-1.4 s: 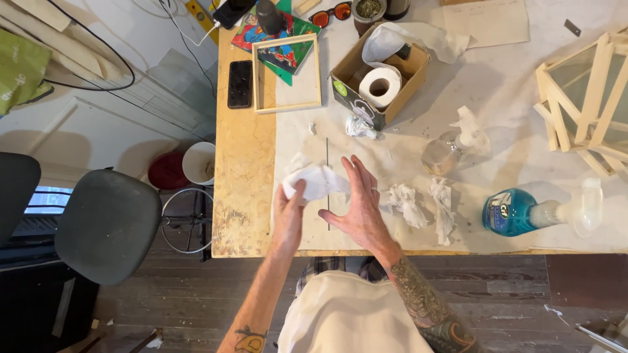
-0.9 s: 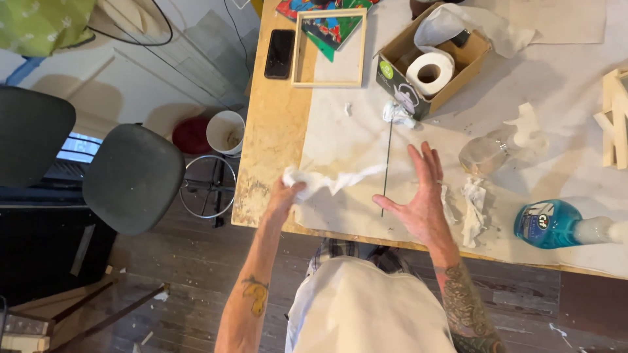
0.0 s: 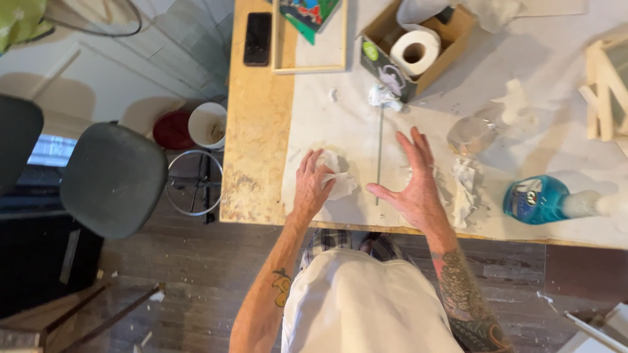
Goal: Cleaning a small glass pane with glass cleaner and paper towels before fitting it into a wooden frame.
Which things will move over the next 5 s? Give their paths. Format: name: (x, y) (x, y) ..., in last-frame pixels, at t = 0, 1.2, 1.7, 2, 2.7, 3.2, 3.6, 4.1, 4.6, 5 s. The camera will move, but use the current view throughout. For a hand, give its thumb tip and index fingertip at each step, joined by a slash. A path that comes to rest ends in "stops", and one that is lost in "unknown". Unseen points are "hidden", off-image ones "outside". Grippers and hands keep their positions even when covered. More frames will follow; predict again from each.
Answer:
clear glass pane: (363, 155) (351, 157) (350, 157) (346, 157) (340, 164) (339, 153) (334, 157) (331, 160) stops
blue Cif spray bottle: (557, 202) (542, 210) (440, 228) (447, 235) (480, 265) (560, 190) (545, 192) stops
large white tissue wad: (332, 175) (331, 167) (331, 168) (327, 166) (316, 168) (314, 161) (313, 162) (309, 165) (309, 162) (311, 156)
small blue-stained tissue wad: (385, 97) (385, 97) (385, 97) (385, 97) (385, 97) (385, 97) (385, 97) (379, 108) (359, 125) (354, 138)
left hand: (333, 182)/(330, 173) (318, 162)/(322, 165) (322, 168)/(324, 158) (313, 167)/(318, 158) (300, 154)/(307, 150) (289, 143)/(304, 153) (288, 147)/(302, 158) (280, 148)/(294, 156) (276, 142)/(300, 152) (270, 139)/(299, 150)
right hand: (364, 192)/(399, 133) (530, 193)/(558, 170) (411, 211)/(413, 197) (421, 227)/(417, 214) (458, 255)/(462, 259) (591, 165)/(608, 152) (474, 208)/(475, 199) (379, 115)/(378, 107) (350, 131)/(351, 125) (354, 134)/(357, 127)

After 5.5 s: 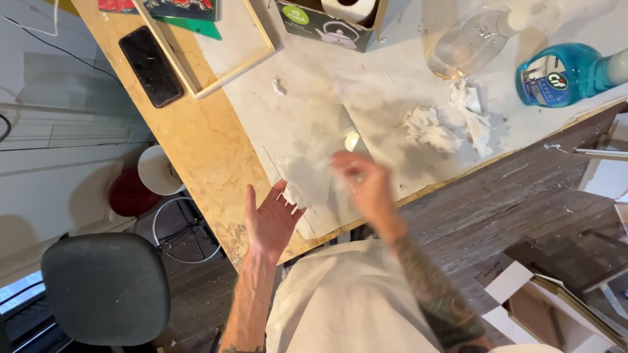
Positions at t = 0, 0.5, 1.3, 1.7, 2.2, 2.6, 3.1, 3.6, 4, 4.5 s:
large white tissue wad: (304, 181) (306, 179) (305, 185) (302, 183) (305, 184) (298, 194) (297, 192) (288, 193) (298, 189) (297, 187)
small blue-stained tissue wad: (334, 167) (334, 195) (362, 160) (356, 122) (347, 108) (258, 149) (370, 81) stops
crumpled white tissue wad: (431, 128) (431, 128) (431, 128) (431, 128) (431, 128) (431, 128) (422, 127) (342, 109) (328, 119) (335, 103)
left hand: (244, 187)/(285, 181) (248, 188)/(285, 186) (243, 188)/(284, 187) (237, 189)/(282, 187) (240, 190)/(284, 187) (246, 191)/(285, 185) (286, 199)/(286, 188) (292, 196)/(285, 185) stops
right hand: (335, 169)/(331, 163) (337, 198)/(337, 197) (361, 172)/(357, 166) (356, 131)/(355, 123) (349, 113)/(347, 104) (277, 157)/(270, 143) (425, 136)/(424, 126) (345, 121)/(344, 114) (324, 135)/(318, 128) (341, 112)/(335, 107)

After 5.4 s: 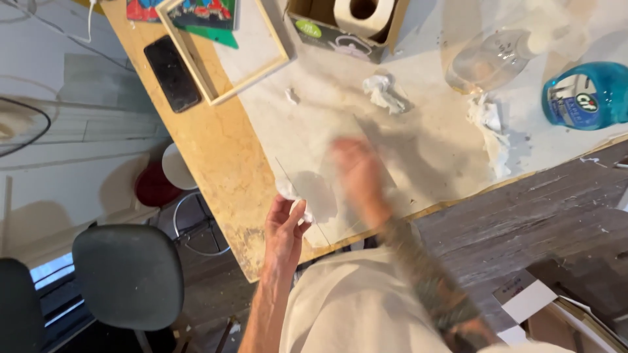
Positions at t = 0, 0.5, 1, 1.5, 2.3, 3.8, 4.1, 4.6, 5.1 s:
crumpled white tissue wad: (341, 137) (368, 143) (362, 163) (329, 216) (320, 215) (333, 206) (340, 190) (358, 120) (364, 141)
right hand: (335, 152)/(335, 145) (372, 156)/(368, 151) (375, 174)/(372, 167) (339, 232)/(326, 222) (329, 227)/(318, 226) (337, 209)/(329, 214) (349, 193)/(342, 193) (365, 126)/(360, 120) (373, 159)/(367, 151)

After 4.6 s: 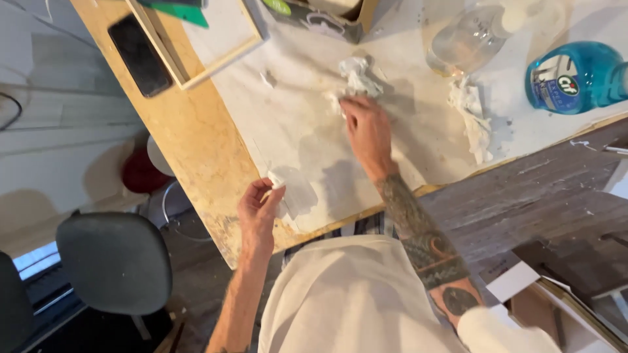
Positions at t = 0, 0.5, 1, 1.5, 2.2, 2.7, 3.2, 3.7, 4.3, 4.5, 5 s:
crumpled white tissue wad: (338, 103) (345, 125) (347, 119) (307, 114) (277, 143) (298, 163) (329, 170) (348, 194) (340, 108) (356, 140) (291, 140)
right hand: (345, 109)/(339, 103) (354, 144)/(348, 135) (357, 121)/(354, 118) (304, 131)/(297, 120) (290, 152)/(281, 144) (306, 173)/(290, 172) (337, 169)/(336, 178) (341, 206)/(341, 210) (347, 117)/(341, 111) (363, 155)/(353, 148) (294, 155)/(284, 147)

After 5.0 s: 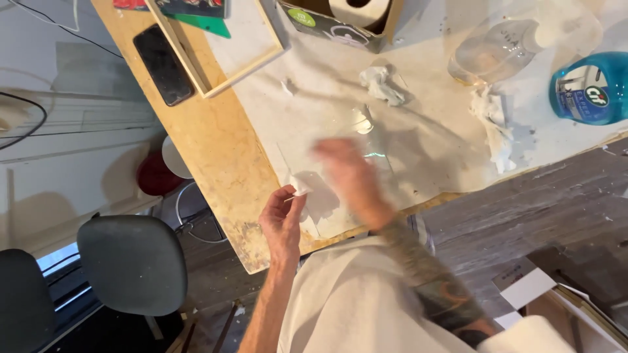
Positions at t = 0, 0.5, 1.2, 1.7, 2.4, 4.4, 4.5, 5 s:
clear glass pane: (337, 171) (339, 174) (342, 175) (351, 176) (343, 174) hidden hidden hidden
large white tissue wad: (310, 191) (309, 194) (308, 200) (321, 200) (304, 204) outside outside hidden
crumpled white tissue wad: (319, 149) (356, 144) (410, 159) (429, 152) (431, 147) hidden hidden hidden
left hand: (307, 195)/(299, 190) (305, 196)/(298, 190) (312, 198)/(298, 195) (315, 189)/(303, 192) (295, 202)/(288, 197) outside outside unknown
right hand: (321, 164)/(312, 156) (354, 167)/(343, 156) (413, 154)/(410, 147) (432, 151)/(429, 146) (434, 145)/(428, 138) unknown

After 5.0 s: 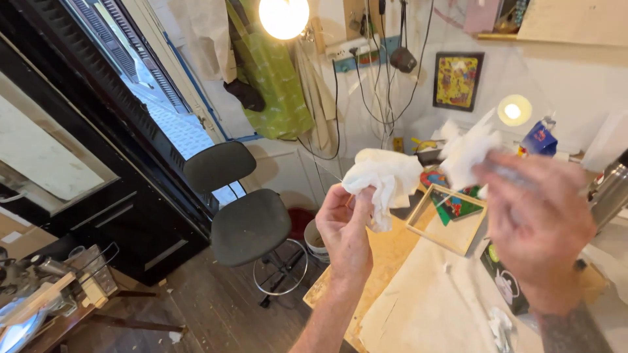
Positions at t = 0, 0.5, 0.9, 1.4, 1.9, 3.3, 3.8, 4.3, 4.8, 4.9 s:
clear glass pane: (412, 132) (401, 170) (385, 194) (350, 221) (335, 245) (316, 188) (316, 185) (323, 186) (321, 180) (315, 186)
large white tissue wad: (381, 182) (375, 218) (354, 243) (330, 265) (320, 274) (296, 241) (299, 237) stops
crumpled white tissue wad: (468, 150) (381, 127) (339, 182) (371, 211) (367, 207) (488, 153) (362, 210) (369, 213) (354, 238) (431, 151)
left hand: (368, 190)/(364, 188) (365, 221)/(363, 214) (348, 242)/(348, 234) (318, 262)/(321, 248) (306, 273)/(308, 261) (285, 245)/(280, 225) stops
right hand: (482, 177)/(474, 176) (408, 152)/(406, 140) (393, 186)/(370, 164) (385, 215)/(377, 201) (376, 214)/(369, 195) (489, 170)/(490, 159) (371, 240)/(359, 226) (393, 224)/(381, 212) (370, 247)/(361, 235) (444, 187)/(433, 171)

